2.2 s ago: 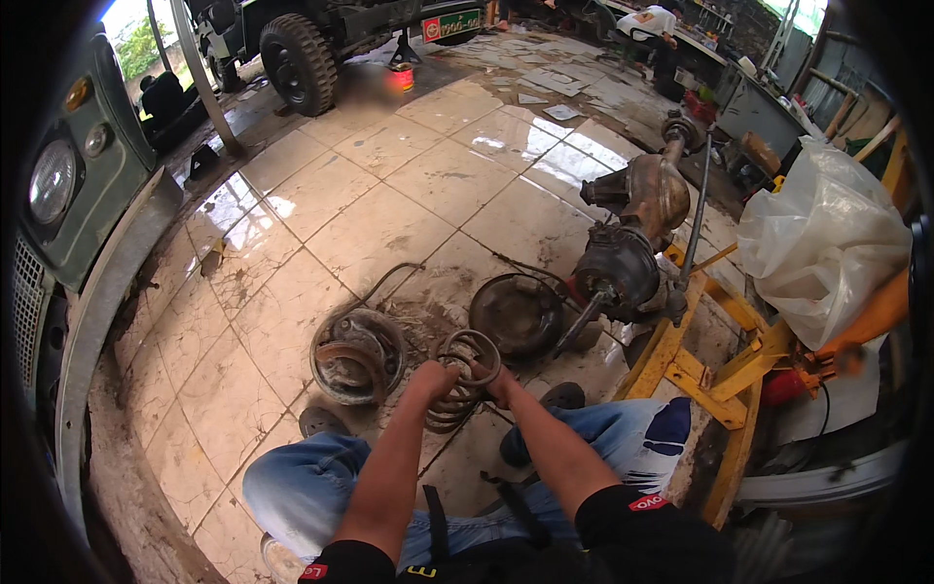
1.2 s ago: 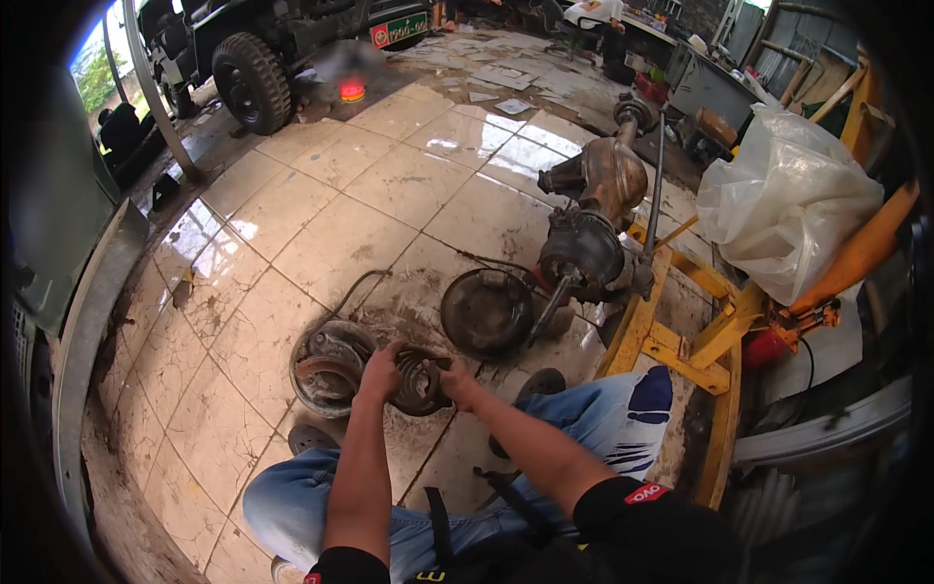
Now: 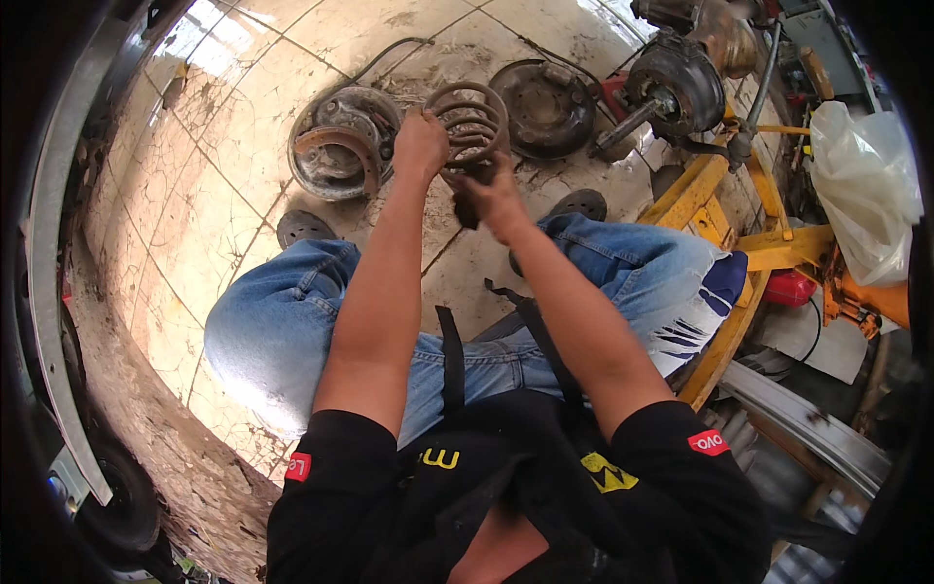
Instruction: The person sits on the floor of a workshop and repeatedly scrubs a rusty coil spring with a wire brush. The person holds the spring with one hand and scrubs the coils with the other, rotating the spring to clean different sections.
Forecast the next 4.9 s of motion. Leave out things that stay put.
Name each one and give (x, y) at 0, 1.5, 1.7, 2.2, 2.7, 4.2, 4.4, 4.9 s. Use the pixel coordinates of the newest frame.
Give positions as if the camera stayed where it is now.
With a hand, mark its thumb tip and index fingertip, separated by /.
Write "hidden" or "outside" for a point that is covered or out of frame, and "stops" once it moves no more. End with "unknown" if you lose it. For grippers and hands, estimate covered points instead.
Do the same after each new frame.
rusty coil spring: (466, 128) (493, 150) (486, 146) (498, 153) (499, 149) (474, 157) (476, 149) (470, 144)
brown sandpaper sheet: (468, 197) hidden hidden hidden hidden (505, 165) (506, 176) (499, 171)
left hand: (424, 110)/(419, 114) (460, 120)/(455, 123) (457, 115)/(450, 117) (475, 123)/(466, 127) (473, 124)/(466, 126) (469, 113)/(466, 107) (448, 114)/(437, 111) (437, 117)/(440, 122)
right hand: (463, 165)/(492, 150) (527, 96)/(512, 108) (513, 111)/(516, 118) (508, 98)/(519, 91) (515, 120)/(513, 100) (516, 123)/(493, 133) (527, 125)/(496, 129) (532, 139)/(497, 136)

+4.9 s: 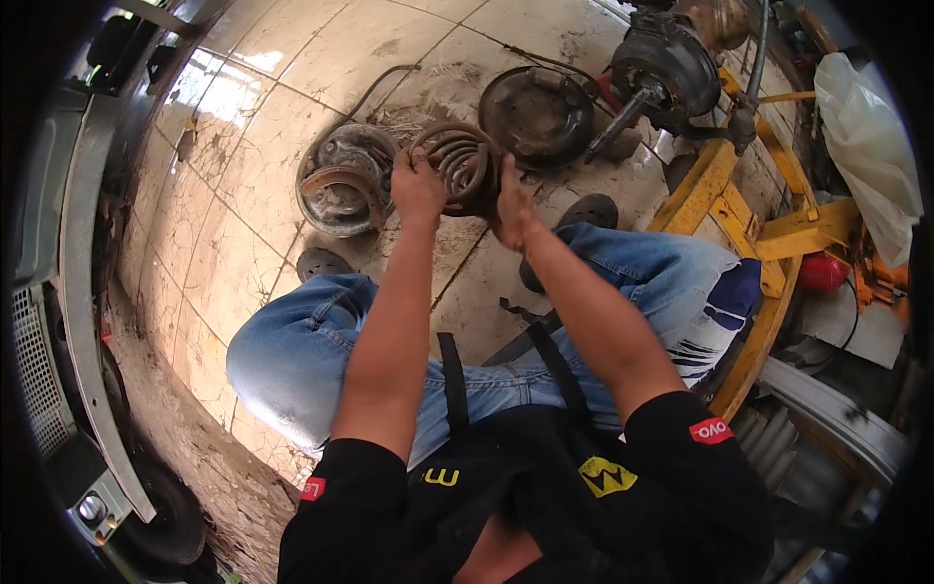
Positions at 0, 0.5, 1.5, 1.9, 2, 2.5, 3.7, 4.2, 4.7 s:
rusty coil spring: (457, 168) (458, 174) (475, 179) (458, 180) (455, 182) (466, 184) (432, 163) (430, 165) (437, 159)
brown sandpaper sheet: (492, 190) (496, 169) (523, 152) (464, 155) (460, 156) (491, 173) (473, 138) (464, 165) (463, 168)
left hand: (418, 147)/(425, 150) (421, 146)/(416, 142) (447, 147)/(452, 144) (426, 151)/(430, 151) (427, 150)/(431, 152) (449, 149)/(452, 153) (403, 175)/(396, 173) (400, 178)/(393, 171) (404, 171)/(393, 167)
right hand: (519, 152)/(485, 155) (506, 135)/(471, 143) (511, 133)/(519, 144) (455, 138)/(462, 133) (459, 142)/(466, 140) (473, 145)/(487, 150) (471, 123)/(472, 129) (461, 152)/(468, 148) (463, 162)/(472, 152)

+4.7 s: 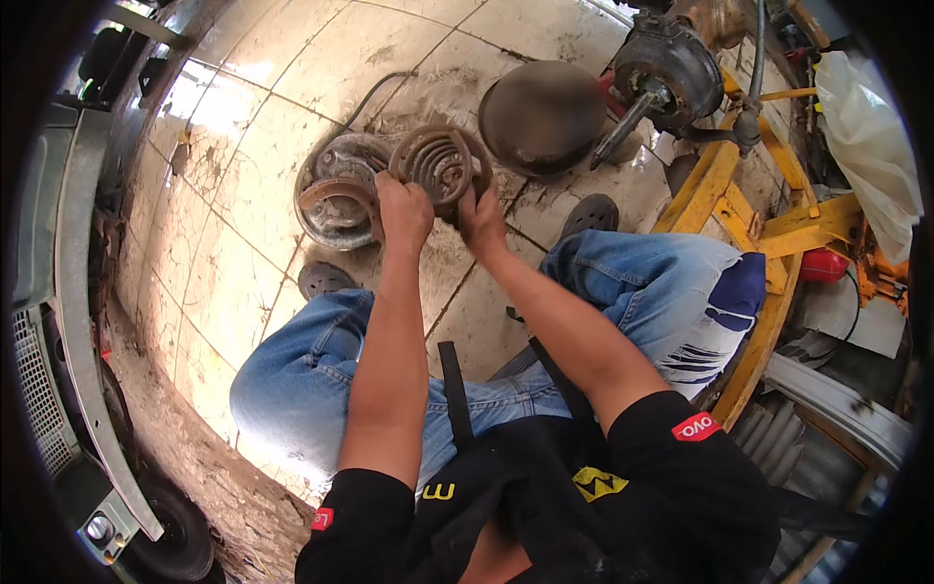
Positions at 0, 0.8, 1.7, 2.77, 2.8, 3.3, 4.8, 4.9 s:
rusty coil spring: (439, 169) (449, 176) (449, 177) (424, 183) (424, 181) (426, 179) (419, 220) (418, 219)
brown sandpaper sheet: (467, 178) (484, 143) (480, 185) (461, 169) (462, 168) (466, 174) (404, 200) (420, 219)
left hand: (406, 183)/(395, 179) (421, 147)/(399, 148) (421, 138)/(417, 145) (406, 145)/(389, 145) (408, 145)/(392, 145) (395, 142)/(389, 158) (359, 206)/(377, 209) (365, 206)/(378, 207)
right hand: (467, 173)/(475, 162) (484, 135)/(466, 141) (477, 167)/(472, 172) (448, 175)/(457, 170) (447, 182)/(456, 174) (444, 180)/(450, 171) (410, 214)/(402, 178) (424, 232)/(414, 191)

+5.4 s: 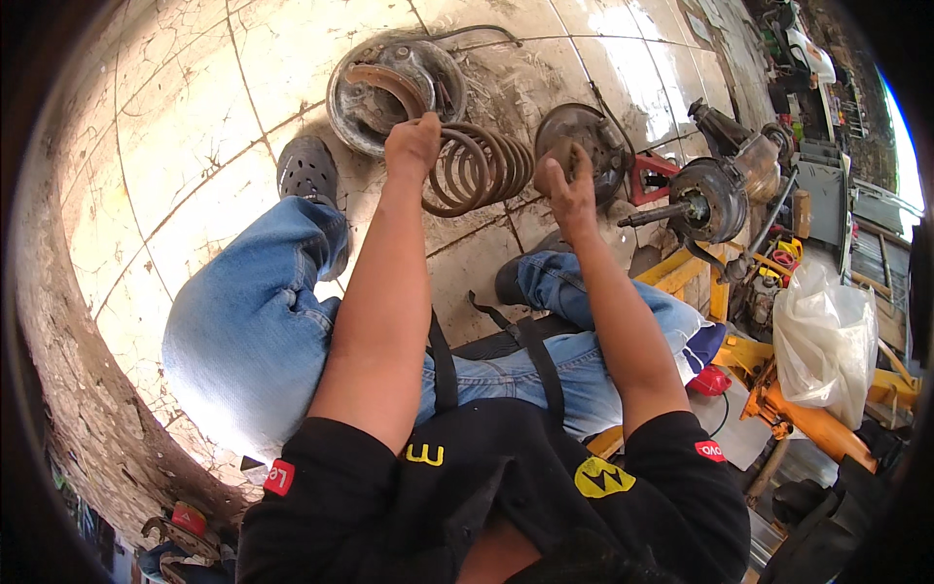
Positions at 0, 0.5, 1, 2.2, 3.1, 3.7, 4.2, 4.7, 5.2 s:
rusty coil spring: (476, 168) (473, 174) (469, 175) (464, 195) (469, 196) (469, 197) (468, 196) (479, 179) (468, 168)
brown sandpaper sheet: (558, 158) (490, 131) (474, 131) (505, 154) (484, 165) (482, 159) (491, 151) (507, 193) (510, 163)
left hand: (437, 116)/(438, 130) (436, 117)/(436, 130) (434, 125)/(438, 133) (436, 139)/(445, 148) (439, 142)/(446, 152) (435, 140)/(446, 150) (437, 140)/(447, 150) (417, 127)/(431, 140) (403, 135)/(422, 146)
right hand: (541, 167)/(558, 151) (497, 131)/(491, 123) (488, 130)/(481, 123) (517, 145)/(485, 167) (487, 190)/(471, 156) (492, 211)/(475, 161) (495, 228)/(480, 176) (495, 237)/(488, 202) (516, 156)/(506, 141)

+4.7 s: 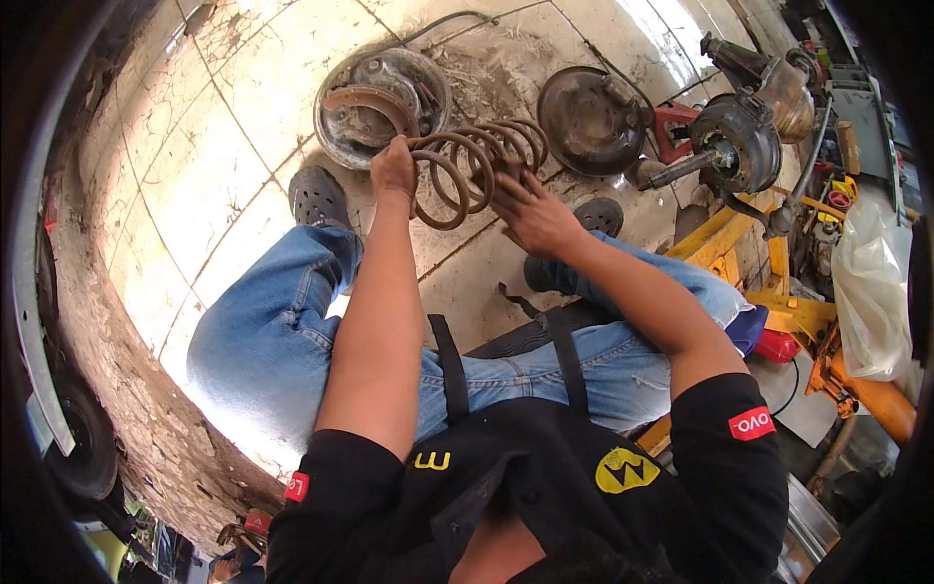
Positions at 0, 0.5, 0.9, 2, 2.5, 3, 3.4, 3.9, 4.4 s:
rusty coil spring: (474, 169) (462, 161) (461, 159) (462, 190) (467, 195) (476, 195) (469, 195) (465, 195) (466, 183)
brown sandpaper sheet: (506, 177) (499, 146) (510, 152) (495, 158) (493, 163) (518, 168) (495, 144) (503, 145) (513, 119)
left hand: (397, 136)/(417, 143) (388, 147)/(409, 152) (372, 136)/(409, 153) (366, 177)/(406, 190) (380, 155)/(415, 174) (391, 149)/(422, 170) (387, 147)/(422, 165) (400, 139)/(420, 163) (386, 148)/(419, 163)
right hand: (504, 225)/(489, 191) (501, 138)/(492, 125) (528, 125)/(511, 150) (492, 163)/(497, 144) (497, 149)/(488, 150) (509, 145)/(506, 155) (512, 140)/(509, 154) (522, 138)/(510, 152) (532, 148)/(524, 169)

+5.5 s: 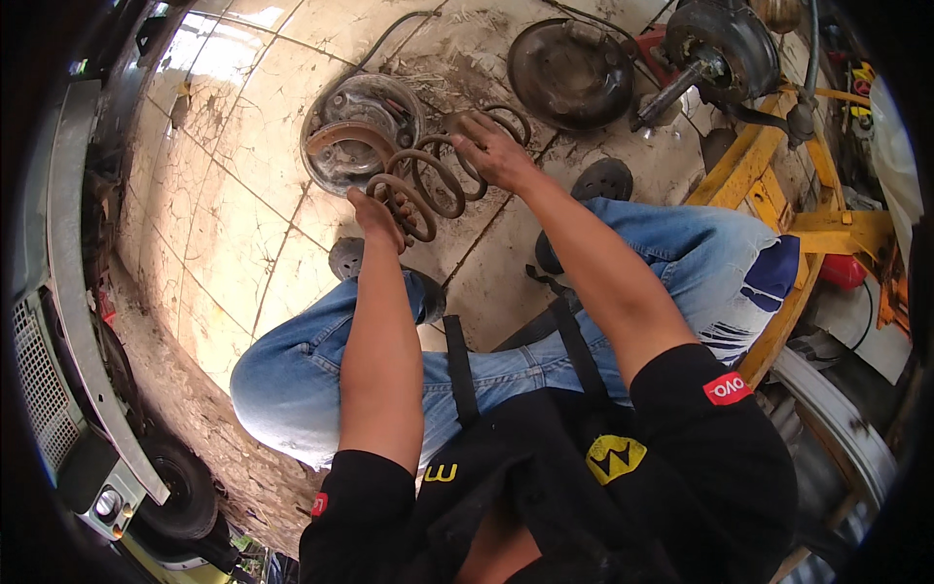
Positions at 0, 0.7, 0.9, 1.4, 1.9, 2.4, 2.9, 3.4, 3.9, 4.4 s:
rusty coil spring: (442, 174) (443, 173) (451, 180) (454, 193) (463, 141) (460, 150) (456, 158) (456, 152) stops
brown sandpaper sheet: (464, 131) (505, 144) (516, 108) (491, 104) (417, 145) (452, 73) (464, 109) (483, 102) (392, 126) (390, 121)
left hand: (350, 191)/(393, 191) (357, 211)/(399, 203) (366, 222)/(407, 211) (369, 229)/(404, 229) (398, 176)/(411, 177) (403, 171)/(421, 167) (415, 158)/(424, 149) (408, 147)/(426, 143) (416, 149)/(425, 141) (423, 142)/(429, 133)
right hand: (455, 141)/(474, 117) (497, 138)/(510, 128) (517, 95)/(534, 99) (488, 92)/(492, 93) (409, 145)/(411, 126) (452, 82)/(455, 59) (462, 84)/(437, 107) (493, 87)/(480, 113) (394, 152)/(399, 130) (393, 160)/(396, 135)

